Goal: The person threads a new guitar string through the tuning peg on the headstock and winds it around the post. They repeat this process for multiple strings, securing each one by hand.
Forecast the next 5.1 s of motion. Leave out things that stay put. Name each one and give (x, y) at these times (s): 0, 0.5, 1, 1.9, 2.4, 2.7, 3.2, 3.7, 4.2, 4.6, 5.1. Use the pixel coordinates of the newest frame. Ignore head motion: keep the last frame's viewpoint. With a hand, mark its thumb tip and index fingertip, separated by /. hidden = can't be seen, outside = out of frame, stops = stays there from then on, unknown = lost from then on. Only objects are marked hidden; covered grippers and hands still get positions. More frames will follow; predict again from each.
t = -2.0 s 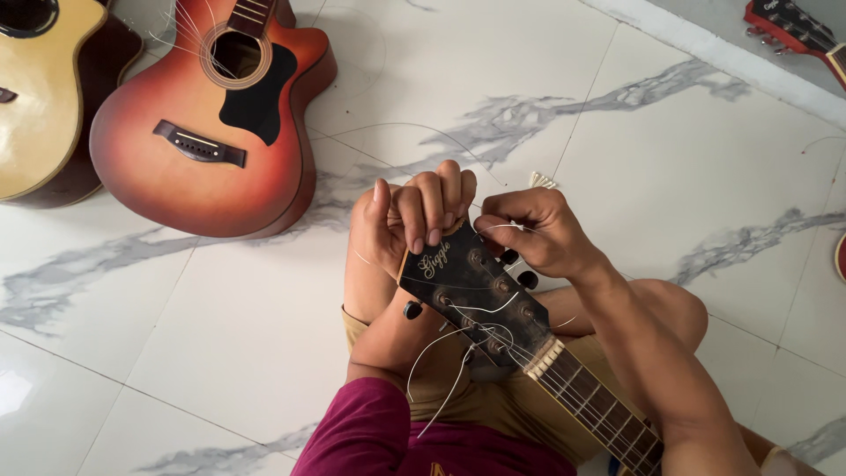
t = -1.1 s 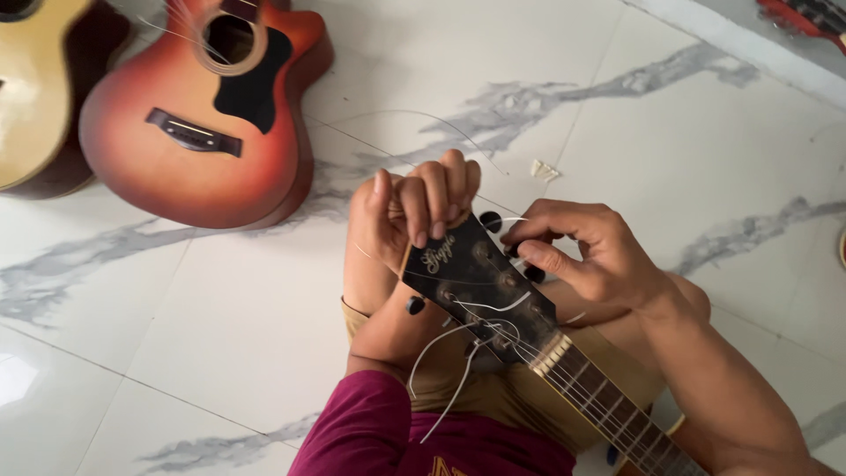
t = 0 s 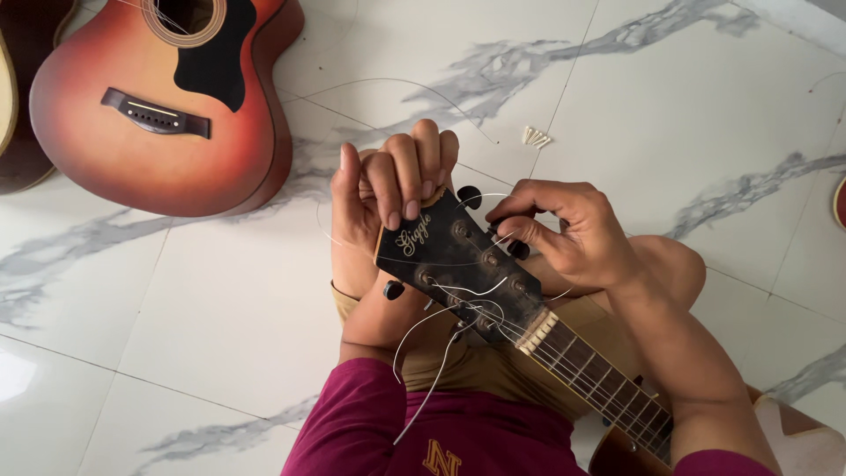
right hand: (499, 223)/(496, 226) (487, 211)/(491, 225) (505, 234)/(490, 216) (498, 224)/(491, 222) (493, 212)/(498, 230) (513, 227)/(498, 202) (502, 234)/(489, 217) (503, 229)/(489, 219) (498, 225)/(484, 224) (495, 218)/(495, 231) (503, 234)/(489, 218)

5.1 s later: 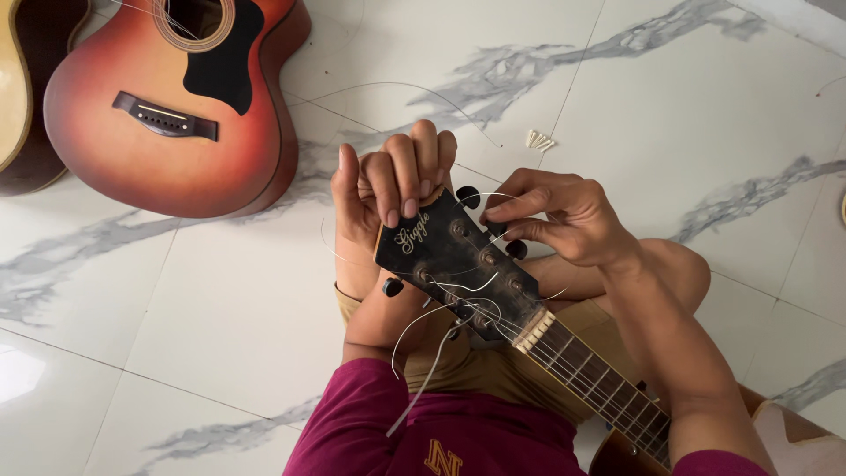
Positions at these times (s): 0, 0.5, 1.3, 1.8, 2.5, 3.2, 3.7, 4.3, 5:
right hand: (505, 234)/(491, 219) (504, 230)/(488, 218) (496, 217)/(492, 228) (510, 236)/(493, 203) (500, 233)/(485, 216) (493, 220)/(493, 233) (509, 232)/(493, 221) (501, 230)/(485, 217) (494, 217)/(495, 233)

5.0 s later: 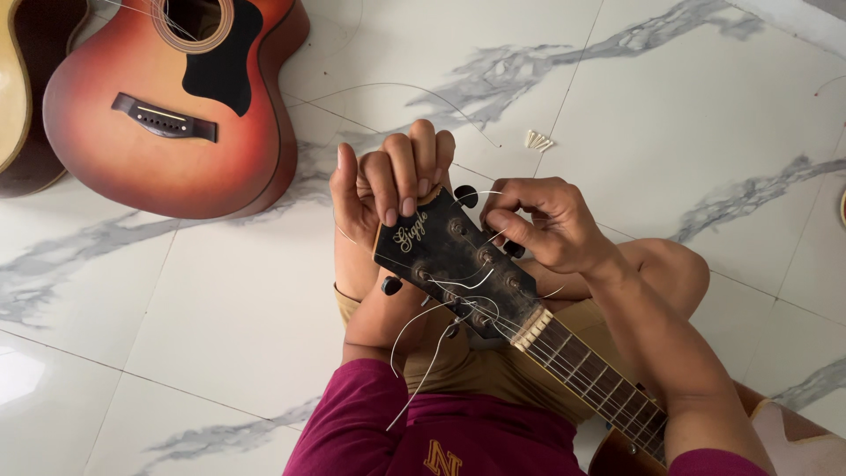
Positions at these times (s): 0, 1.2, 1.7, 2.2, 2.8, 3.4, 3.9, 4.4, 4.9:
right hand: (493, 217)/(495, 233) (500, 232)/(484, 217) (496, 226)/(485, 229) (493, 218)/(498, 235) (500, 230)/(487, 215) (499, 229)/(485, 220) (492, 217)/(492, 230) (503, 233)/(484, 218) (500, 230)/(480, 219)

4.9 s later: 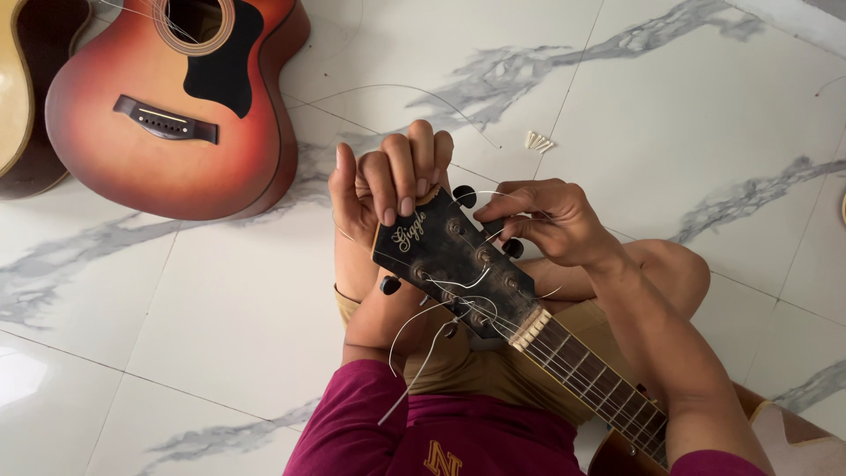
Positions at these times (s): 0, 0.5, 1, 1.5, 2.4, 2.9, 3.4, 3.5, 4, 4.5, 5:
right hand: (500, 233)/(480, 221) (495, 226)/(482, 227) (494, 215)/(494, 234) (502, 231)/(487, 214) (493, 219)/(488, 227) (489, 214)/(496, 235) (503, 230)/(488, 219) (502, 230)/(488, 219) (500, 231)/(483, 221) (492, 213)/(494, 231) (495, 214)/(493, 228)

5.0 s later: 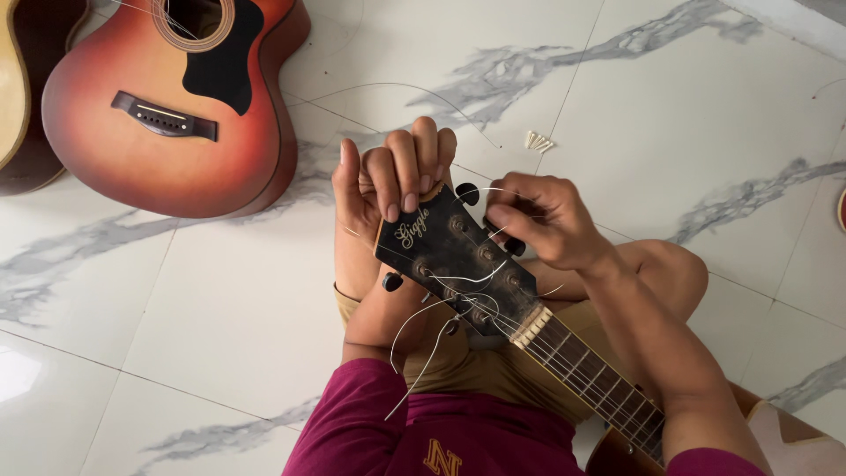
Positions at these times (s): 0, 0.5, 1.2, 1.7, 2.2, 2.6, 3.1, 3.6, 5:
right hand: (496, 213)/(494, 227) (504, 228)/(491, 212) (495, 217)/(493, 229) (493, 212)/(501, 230) (502, 229)/(488, 213) (501, 227)/(488, 212) (494, 221)/(492, 226) (493, 211)/(498, 226) (497, 223)/(483, 215)

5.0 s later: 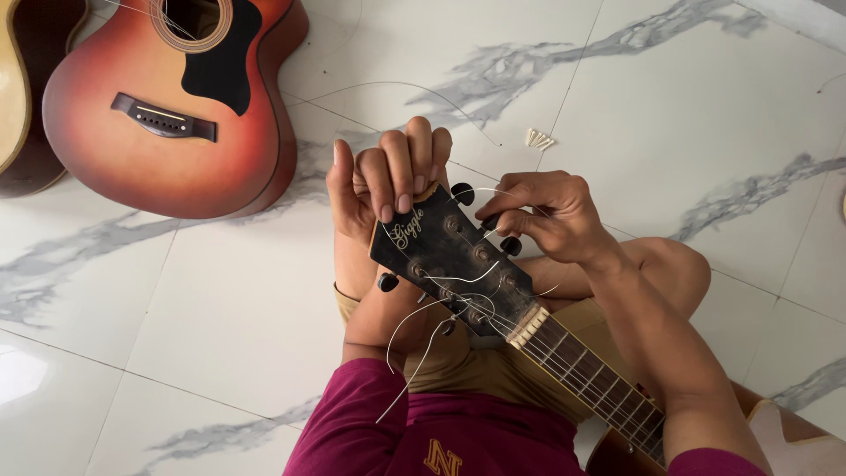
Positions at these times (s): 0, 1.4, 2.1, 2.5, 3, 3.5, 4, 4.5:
right hand: (496, 222)/(481, 215) (501, 227)/(487, 215) (491, 210)/(496, 227) (492, 204)/(509, 226) (502, 227)/(490, 212) (502, 224)/(489, 213) (491, 215)/(493, 226) (491, 209)/(500, 228)

